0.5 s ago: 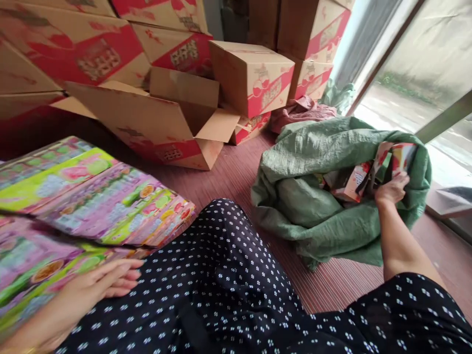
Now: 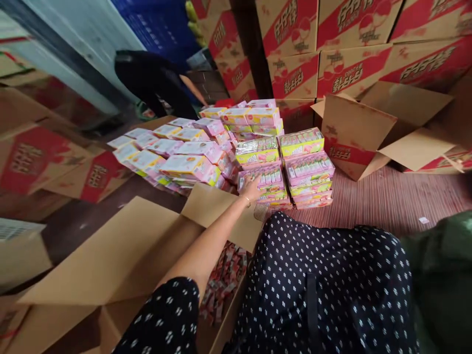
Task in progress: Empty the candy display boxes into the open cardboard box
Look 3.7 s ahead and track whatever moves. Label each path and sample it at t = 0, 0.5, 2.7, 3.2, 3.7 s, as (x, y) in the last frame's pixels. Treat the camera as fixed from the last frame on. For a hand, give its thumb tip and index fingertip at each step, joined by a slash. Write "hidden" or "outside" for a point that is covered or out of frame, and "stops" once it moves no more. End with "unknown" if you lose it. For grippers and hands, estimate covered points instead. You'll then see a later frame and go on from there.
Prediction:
purple candy display box: (263, 183) (265, 182) (221, 254) (199, 259) (173, 234)
bunch of purple candy sachets: hidden hidden (204, 260) (178, 271) hidden
left hand: (266, 191)/(261, 177) (266, 188)/(269, 169) (189, 266)/(184, 250) (146, 284)/(150, 275) (94, 323)/(114, 290)

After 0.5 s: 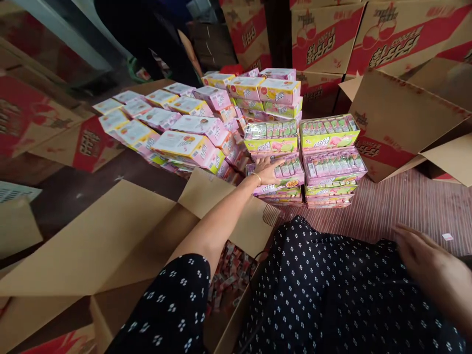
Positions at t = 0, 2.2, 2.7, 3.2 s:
purple candy display box: (276, 174) (222, 252) (196, 256) (166, 230)
bunch of purple candy sachets: hidden (204, 264) (171, 276) hidden
left hand: (278, 183)/(283, 161) (185, 270)/(179, 249) (133, 290)/(138, 278) (60, 351)/(86, 309)

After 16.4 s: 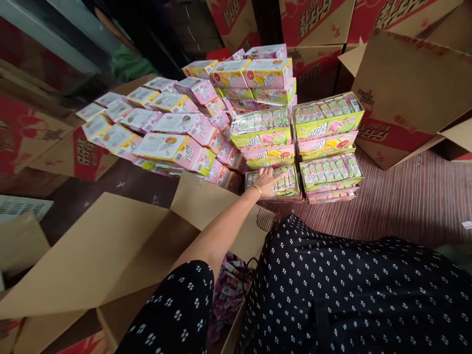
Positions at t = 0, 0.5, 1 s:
lime green candy display box: (273, 183) (303, 146) (209, 295)
left hand: (274, 192)/(283, 170) (287, 197)/(263, 130) (194, 295)/(161, 266)

